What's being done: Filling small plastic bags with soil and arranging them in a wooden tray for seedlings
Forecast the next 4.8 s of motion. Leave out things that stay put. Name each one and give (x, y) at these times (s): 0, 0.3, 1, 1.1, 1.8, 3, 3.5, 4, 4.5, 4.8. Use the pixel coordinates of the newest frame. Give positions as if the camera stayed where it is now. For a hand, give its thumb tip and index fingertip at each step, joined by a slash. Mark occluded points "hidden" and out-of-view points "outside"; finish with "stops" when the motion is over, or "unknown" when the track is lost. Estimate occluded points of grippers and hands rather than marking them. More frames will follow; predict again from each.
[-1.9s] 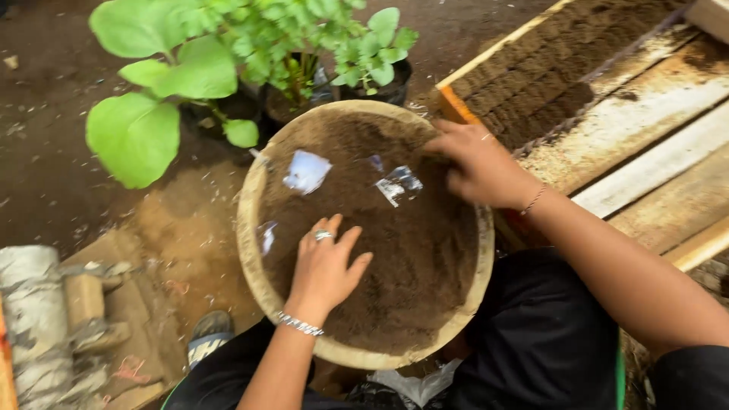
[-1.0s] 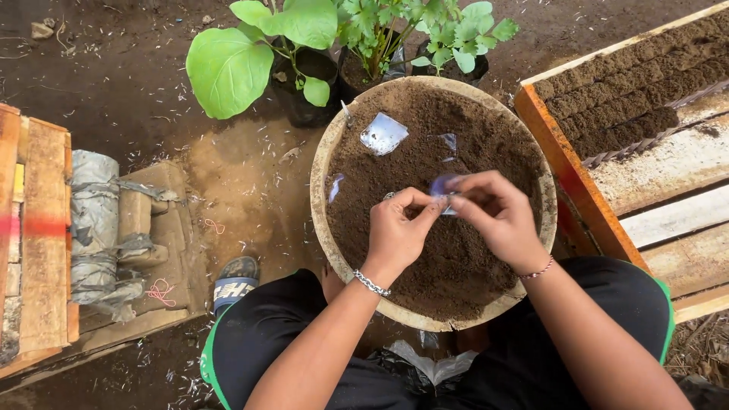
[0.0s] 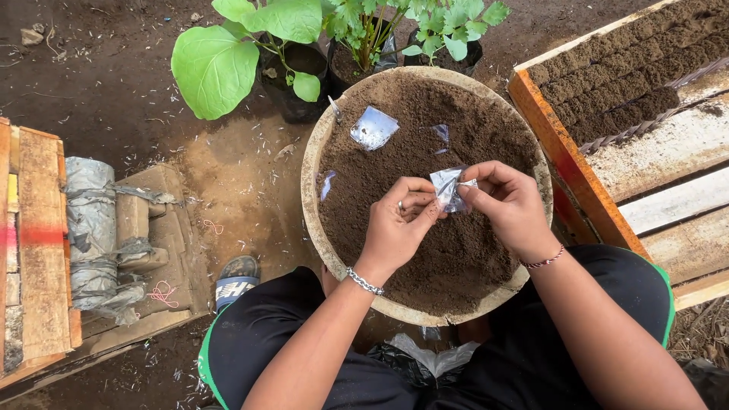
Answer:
small clear plastic bag: (451, 190) (437, 178) (417, 208) (428, 220) (368, 189) (360, 184) (412, 213) (418, 189) (421, 199) (420, 201)
left hand: (439, 203)/(434, 190) (427, 198)/(425, 173) (424, 221)/(419, 203) (438, 230)/(432, 216) (372, 196)/(372, 179) (366, 194)/(364, 175) (410, 216)/(405, 198) (424, 204)/(414, 182) (425, 223)/(422, 190) (435, 223)/(428, 192)
right hand: (461, 192)/(463, 180) (458, 182)/(455, 170) (428, 178)/(433, 170) (428, 162)/(434, 163) (397, 257)/(400, 228) (381, 263)/(379, 239) (422, 150)/(418, 152) (421, 198)/(415, 173) (405, 208)/(414, 201) (434, 155)/(424, 176)

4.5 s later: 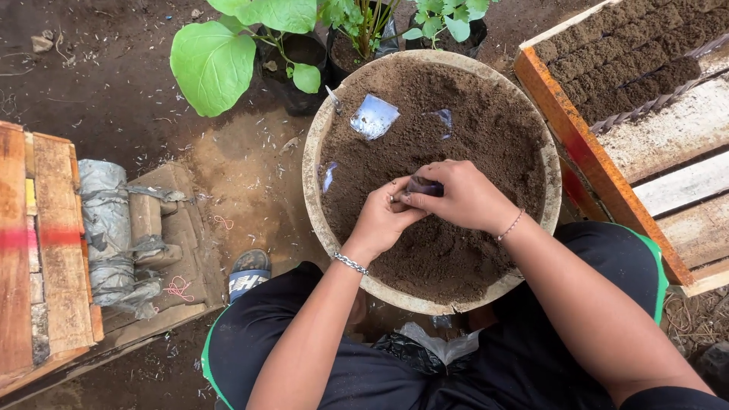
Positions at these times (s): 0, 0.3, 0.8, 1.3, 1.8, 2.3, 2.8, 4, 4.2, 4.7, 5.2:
small clear plastic bag: (423, 188) (422, 189) (372, 175) (415, 191) (430, 195) (419, 191) (454, 169) (710, 66) (702, 65) stops
small clear plastic bag: (442, 122) (442, 122) (442, 122) (442, 122) (442, 122) (442, 122) (442, 122) (442, 122) (442, 122) (442, 122) (427, 119)
left hand: (428, 212)/(424, 178) (438, 212)/(430, 180) (391, 190)/(380, 159) (429, 208)/(424, 178) (443, 213)/(438, 180) (430, 206)/(430, 182) (410, 158)/(425, 150) (420, 172)/(398, 158) (420, 172)/(398, 155) (409, 216)/(403, 182) (396, 166)/(378, 140)
right hand: (405, 198)/(415, 191) (433, 143)/(424, 164) (414, 255)/(400, 230) (452, 109)/(444, 121) (446, 110)/(447, 119) (452, 143)/(439, 122) (444, 190)/(453, 189) (708, 91)/(711, 55) outside (493, 145)/(451, 106) (441, 116)/(435, 106)

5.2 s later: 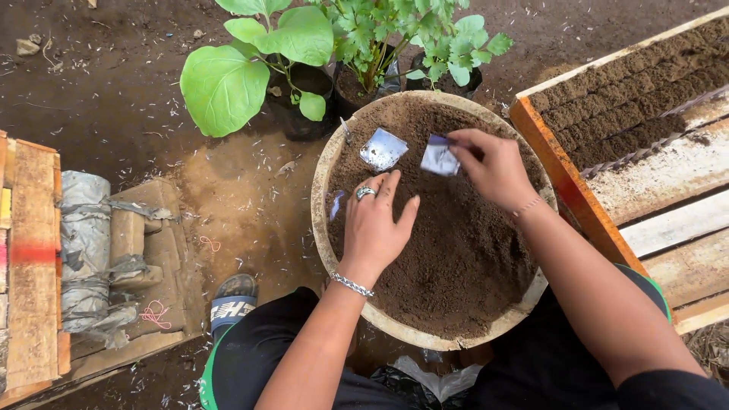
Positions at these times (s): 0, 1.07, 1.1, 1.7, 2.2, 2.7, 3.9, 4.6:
small clear plastic bag: (441, 156) (429, 183) (430, 184) (439, 191) (425, 179) (381, 201) (388, 211) (414, 229)
left hand: (417, 199)/(397, 173) (416, 190)/(419, 189) (419, 190)/(420, 189) (430, 206)/(427, 191) (416, 199)/(412, 175) (380, 219)/(380, 200) (395, 225)/(391, 206) (416, 240)/(414, 228)
right hand: (456, 154)/(449, 144) (439, 193)/(446, 162) (437, 197)/(451, 164) (450, 192)/(452, 181) (450, 179)/(450, 169) (420, 266)/(404, 249) (428, 287)/(416, 259) (443, 178)/(437, 204)

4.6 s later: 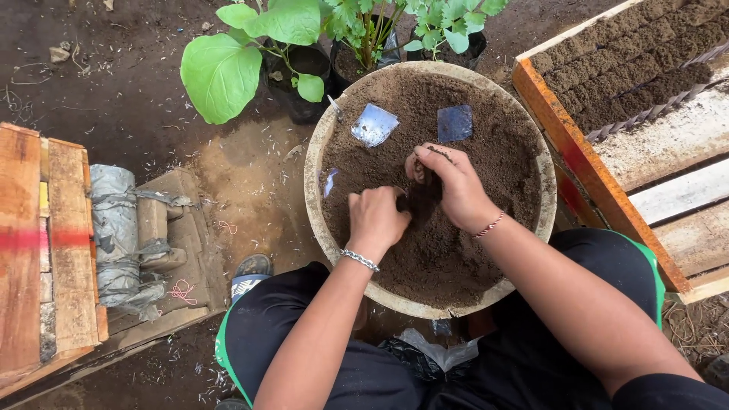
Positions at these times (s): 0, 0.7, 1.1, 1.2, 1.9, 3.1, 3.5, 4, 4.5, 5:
small clear plastic bag: (403, 202) (413, 197) (398, 198) (390, 184) (416, 203) (427, 197) (431, 198) (435, 176) outside outside
left hand: (405, 213)/(404, 201) (417, 214)/(413, 190) (400, 209)/(398, 196) (399, 192)/(392, 175) (430, 222)/(429, 197) (440, 210)/(436, 185) (443, 212)/(442, 187) (431, 184)/(429, 155) (406, 189)/(391, 172) (404, 181)/(390, 165)
right hand: (418, 147)/(413, 174) (422, 157)/(422, 169) (426, 169)/(417, 161) (428, 212)/(415, 165) (410, 204)/(411, 197) (448, 109)/(452, 125) (439, 112)/(431, 126) (424, 201)/(428, 195) outside outside

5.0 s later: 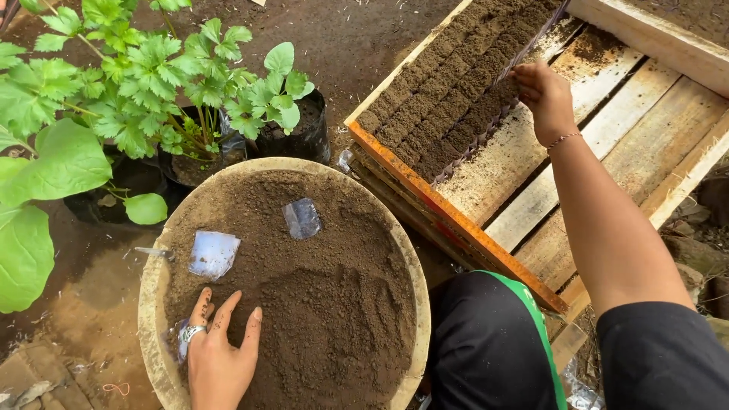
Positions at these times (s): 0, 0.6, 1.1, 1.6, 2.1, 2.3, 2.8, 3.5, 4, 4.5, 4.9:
small clear plastic bag: (510, 83) (496, 105) stops
small clear plastic bag: (301, 219) (301, 219) (256, 314) (233, 358) (241, 342) (243, 339) (186, 333) (303, 351) (213, 340) (290, 341) (232, 336)
left hand: (259, 314)/(242, 295) (282, 345)/(272, 316) (221, 361)/(205, 326) (217, 396)/(220, 397) (222, 392)/(214, 369) (221, 387)/(211, 385) (191, 365)/(156, 345) (299, 372)/(290, 348) (211, 359)/(207, 333) (298, 365)/(289, 332) (242, 356)/(234, 328)
right hand: (538, 61)/(514, 70) (337, 230)/(294, 197) (246, 319)/(235, 314) (235, 387)/(238, 367) (246, 358)/(247, 343) (251, 359)/(247, 345) (248, 408)/(249, 368) (217, 312)/(238, 325) (288, 368)/(284, 333) (256, 291)/(263, 294) (289, 390)/(287, 347)

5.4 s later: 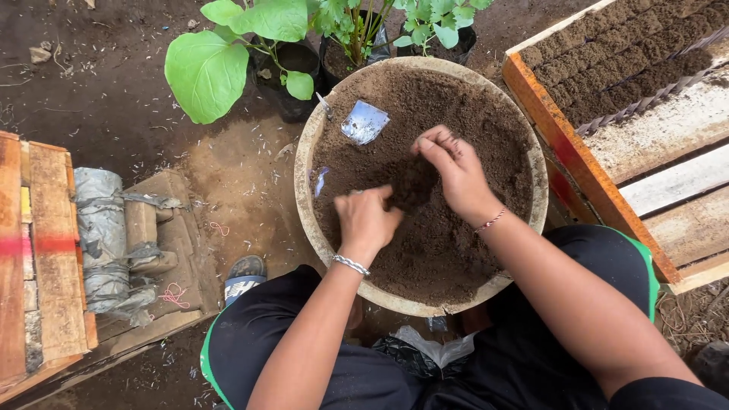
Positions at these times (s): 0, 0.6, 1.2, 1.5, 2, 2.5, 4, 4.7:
small clear plastic bag: (393, 202) (420, 180) (398, 180) (387, 165) (409, 192) (402, 188) (402, 197) (412, 194)
left hand: (394, 210)/(396, 197) (413, 216)/(386, 160) (412, 196)/(405, 168) (391, 197)/(381, 153) (400, 208)/(414, 173) (423, 222)/(420, 181) (421, 214)/(414, 203) (406, 208)/(419, 187)
right hand: (421, 142)/(410, 150) (403, 187)/(402, 180) (396, 210)/(395, 188) (415, 227)/(402, 211) (406, 179)/(403, 172) (414, 190)/(413, 191) (404, 207)/(402, 185) (416, 204)/(418, 203)

